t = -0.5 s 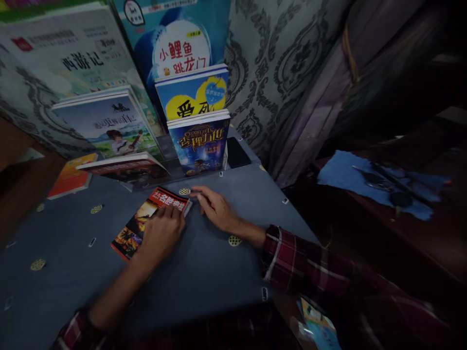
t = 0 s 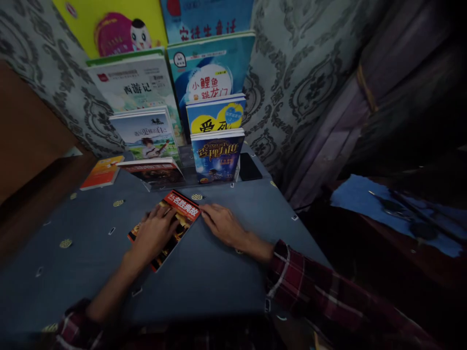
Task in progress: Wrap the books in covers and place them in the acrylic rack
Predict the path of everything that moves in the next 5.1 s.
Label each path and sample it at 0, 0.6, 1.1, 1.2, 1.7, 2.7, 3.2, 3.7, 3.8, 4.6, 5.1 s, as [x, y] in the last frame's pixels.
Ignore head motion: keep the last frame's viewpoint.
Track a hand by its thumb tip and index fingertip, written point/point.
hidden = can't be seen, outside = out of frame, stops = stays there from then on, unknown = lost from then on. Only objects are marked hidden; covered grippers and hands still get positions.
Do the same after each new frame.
red and black book titled 名胜典故: [166, 229] [169, 222] [167, 221] [168, 220] [167, 223] [166, 225] [164, 220] [161, 198] [160, 194] [153, 154] [157, 160]
left hand: [175, 220]/[177, 212] [169, 246]/[166, 227] [185, 248]/[186, 237] stops
right hand: [202, 214]/[195, 211] [183, 204]/[179, 195] [182, 206]/[179, 197] [182, 206]/[179, 198] [183, 233]/[178, 213] [187, 244]/[181, 219] [180, 213]/[182, 203] [178, 194]/[179, 187] [178, 189]/[178, 182] [176, 159]/[171, 148] [179, 161]/[172, 150]

